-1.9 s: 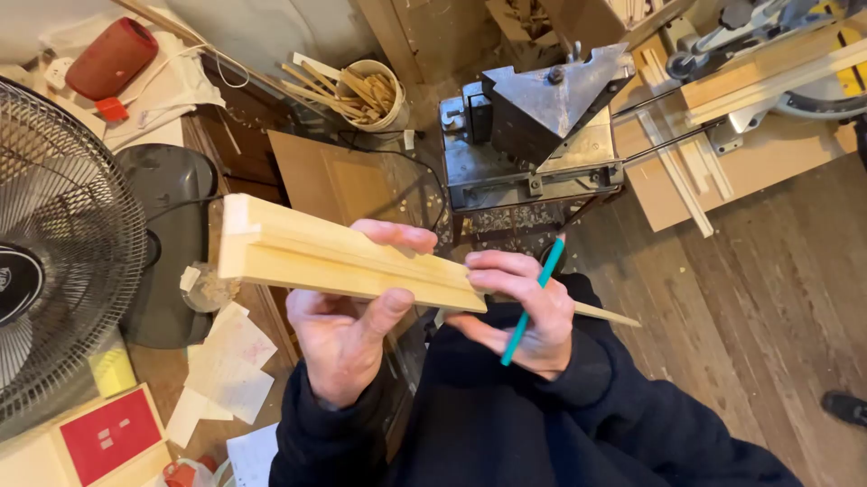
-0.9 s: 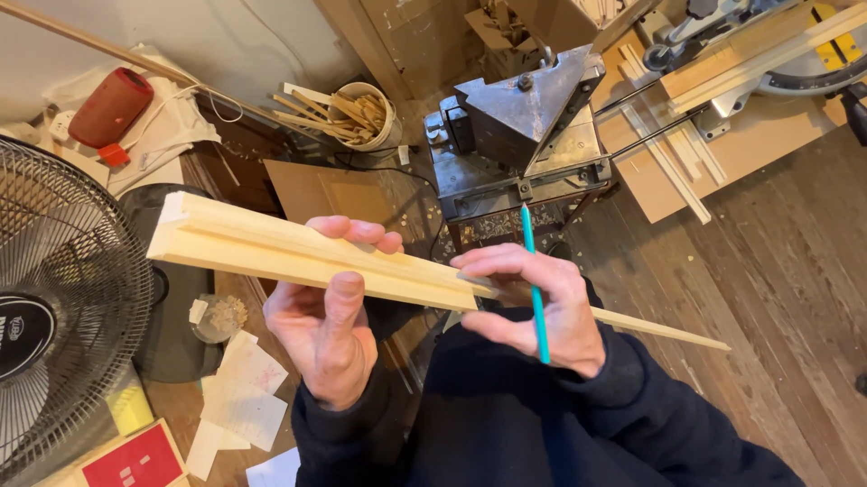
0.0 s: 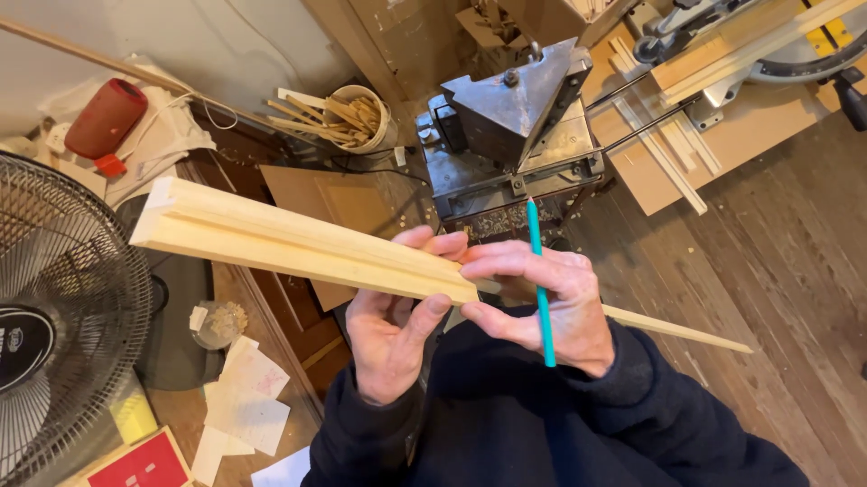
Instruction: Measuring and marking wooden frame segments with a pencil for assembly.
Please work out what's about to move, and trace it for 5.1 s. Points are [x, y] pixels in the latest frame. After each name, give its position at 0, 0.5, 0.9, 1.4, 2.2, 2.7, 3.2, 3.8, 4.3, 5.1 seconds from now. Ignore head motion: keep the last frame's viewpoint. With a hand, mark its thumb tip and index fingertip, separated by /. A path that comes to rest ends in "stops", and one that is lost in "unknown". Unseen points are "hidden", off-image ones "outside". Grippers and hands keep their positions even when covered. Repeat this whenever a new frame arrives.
teal pencil: [540, 283] [566, 331] [545, 311] [531, 306] [527, 306] [634, 323] [652, 294] [684, 273] [847, 238] outside
short wooden frame segment: [306, 254] [252, 206] [276, 190] [282, 190] [281, 191] [285, 183] [328, 191] [360, 185] [549, 124] [621, 126]
long wooden molding strip: [481, 281] [466, 250] [475, 246] [474, 246] [476, 245] [483, 243] [514, 250] [545, 234] [664, 85] [780, 68]
left hand: [447, 298]/[421, 231] [399, 247]/[377, 194] [398, 234]/[385, 183] [402, 236]/[391, 183] [405, 236]/[391, 183] [412, 230]/[397, 179] [443, 231]/[420, 178] [484, 218]/[462, 167] [643, 188]/[643, 148] [647, 159]/[629, 166]
right hand: [468, 308]/[469, 270] [547, 313]/[512, 261] [523, 298]/[497, 258] [510, 283]/[488, 252] [500, 277]/[482, 248] [594, 310]/[564, 272] [613, 304]/[610, 278] [644, 288]/[641, 261] [796, 231]/[815, 211] outside

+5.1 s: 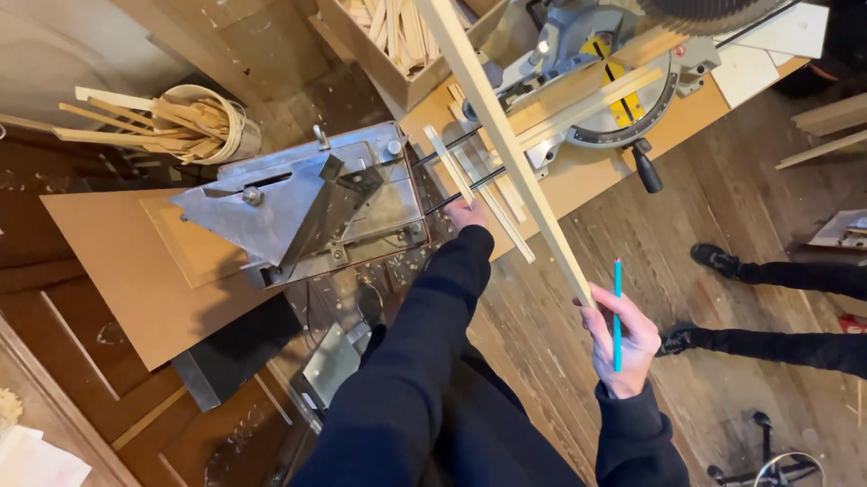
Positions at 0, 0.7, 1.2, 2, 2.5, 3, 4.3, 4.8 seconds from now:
teal pencil: [618, 315] [467, 325] [394, 233] [401, 184] [386, 230] [378, 241] [354, 221] [359, 217]
short wooden frame segment: [450, 168] [426, 171] stops
long wooden molding strip: [515, 162] [337, 298] [336, 251] [362, 191] [371, 184] [378, 193] [382, 194] [445, 187]
left hand: [477, 199]/[463, 205] [124, 386]/[112, 372] [187, 293]/[182, 280] [242, 260]/[237, 244] [236, 253]/[233, 238] [237, 257]/[233, 239] [244, 253]/[241, 240] [247, 256]/[242, 244]
right hand: [585, 308]/[593, 288] [440, 330]/[432, 310] [376, 254]/[375, 236] [383, 199]/[389, 188] [373, 230]/[370, 209] [367, 234]/[370, 222] [342, 231]/[336, 219] [339, 232]/[345, 216]

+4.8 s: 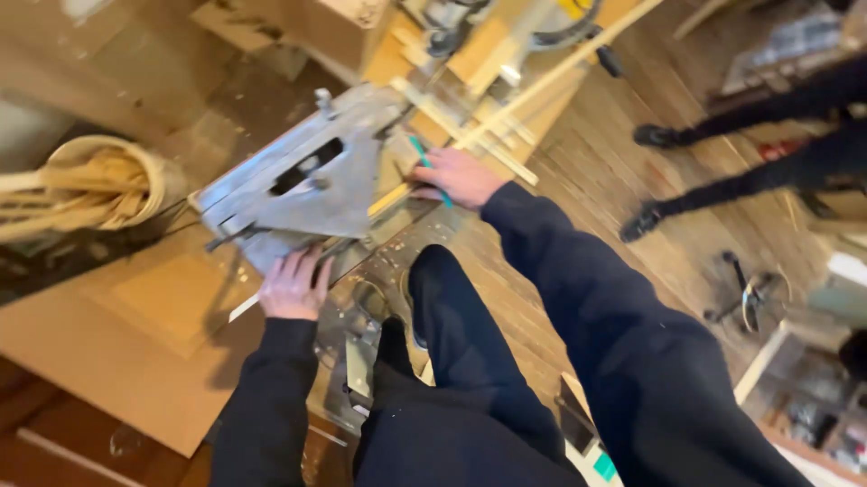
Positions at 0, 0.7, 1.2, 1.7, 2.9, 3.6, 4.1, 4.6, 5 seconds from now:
teal pencil: [431, 170] [459, 164] [558, 87] [545, 68] hidden hidden [442, 143] stops
long wooden molding strip: [522, 101] [526, 104] [558, 61] [550, 50] [512, 42] [519, 33] [503, 40] stops
short wooden frame segment: [282, 281] [286, 283] [280, 281] [283, 280] [297, 269] [298, 270] [299, 270] stops
right hand: [415, 194]/[412, 176] [462, 175]/[444, 171] [545, 89]/[532, 82] [531, 76]/[528, 75] [424, 144]/[426, 132] [447, 140]/[449, 124] [430, 130]/[428, 137] [430, 139]/[427, 134] [420, 139]/[422, 131]

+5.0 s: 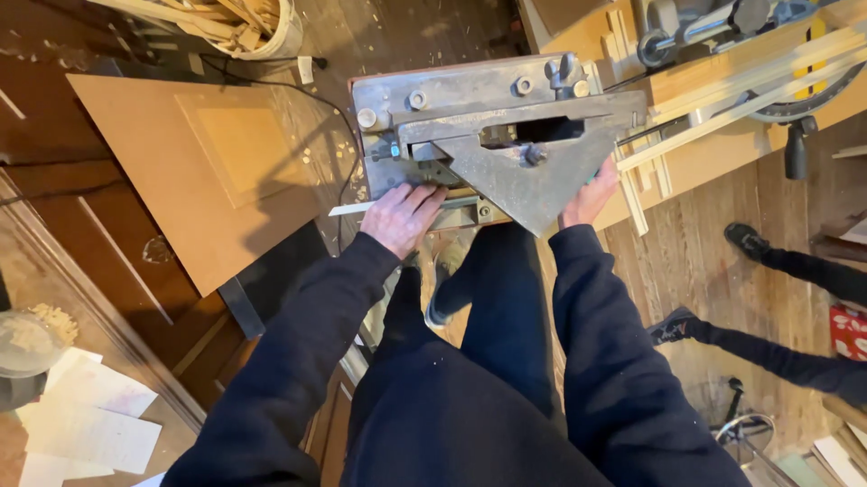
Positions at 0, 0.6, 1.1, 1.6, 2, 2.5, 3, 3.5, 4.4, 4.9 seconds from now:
short wooden frame segment: [400, 202] [401, 206] [401, 203] [402, 202] [399, 200] [399, 198] [400, 199] [398, 202] [395, 200] [367, 245]
left hand: [432, 212]/[442, 189] [433, 217]/[443, 199] [433, 212]/[442, 189] [421, 216]/[442, 186] [424, 211]/[442, 187] [428, 208]/[442, 184] [421, 213]/[442, 185] [422, 213]/[440, 187] [432, 208]/[439, 186] [402, 265]/[422, 248]
right hand: [577, 152]/[582, 145] [595, 143]/[579, 155] [578, 151]/[579, 143] [593, 153]/[583, 145] [595, 137]/[579, 146] [576, 152]/[585, 140] [580, 151]/[583, 138] [578, 153]/[582, 142] [578, 147]/[582, 143] [570, 146]/[581, 139]

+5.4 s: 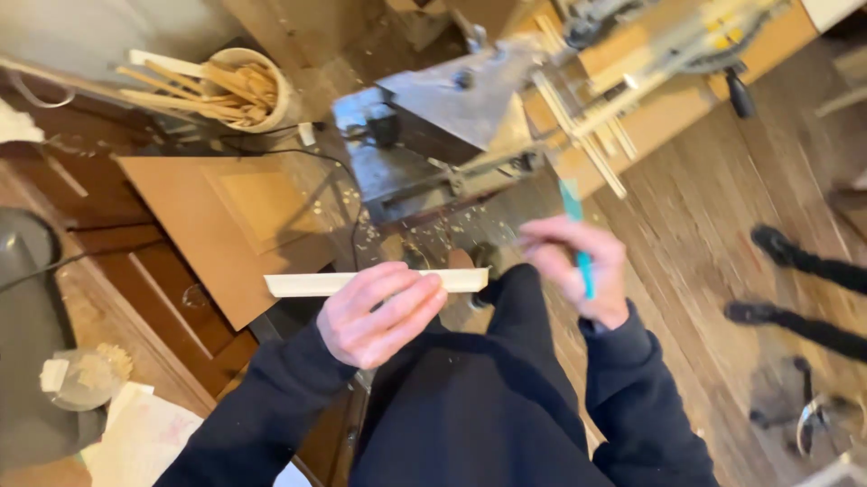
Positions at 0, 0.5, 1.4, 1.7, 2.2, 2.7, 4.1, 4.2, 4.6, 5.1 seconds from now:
teal pencil: [577, 239] [616, 275] [584, 78] [727, 115] [730, 202] [604, 68] outside outside outside [698, 191]
short wooden frame segment: [554, 104] [554, 104] [557, 69] [665, 119] [614, 189] [559, 31] outside outside outside [644, 182]
short wooden frame segment: [377, 283] [498, 306] [519, 299] [570, 276] [616, 170] [561, 30] outside outside outside [653, 177]
left hand: [418, 305]/[438, 289] [539, 328]/[566, 304] [540, 326]/[522, 297] [569, 250]/[541, 213] [618, 156]/[589, 98] [573, 66]/outside [501, 142]/[465, 18] [472, 206]/[448, 134] [554, 275]/[544, 223] [662, 181]/[654, 170]
right hand: [537, 244]/[530, 226] [579, 286]/[580, 288] [557, 87]/[569, 82] [666, 123]/[684, 89] [667, 211]/[655, 205] [537, 112]/[532, 66] outside outside outside [675, 213]/[668, 191]

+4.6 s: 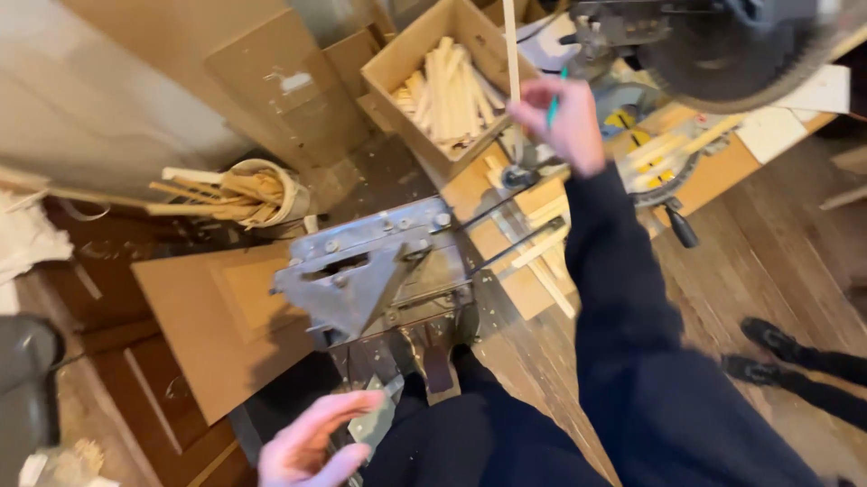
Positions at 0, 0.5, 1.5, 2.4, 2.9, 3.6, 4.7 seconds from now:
teal pencil: [557, 97] [575, 339] [610, 223] [515, 405] [450, 452] [436, 468] [396, 481]
short wooden frame segment: [512, 57] [534, 322] [507, 377] outside outside outside outside
long wooden molding strip: [637, 183] [637, 183] [658, 199] [457, 400] outside outside outside
short wooden frame segment: [512, 57] [534, 322] [507, 377] outside outside outside outside
left hand: [360, 443]/[359, 392] [540, 328]/[541, 312] [514, 379]/[515, 365] outside outside outside outside
right hand: [512, 105]/[517, 96] [547, 362]/[548, 337] [600, 236]/[598, 225] [478, 413]/[471, 384] [420, 464]/[402, 412] [400, 470]/[383, 427] outside/[344, 457]

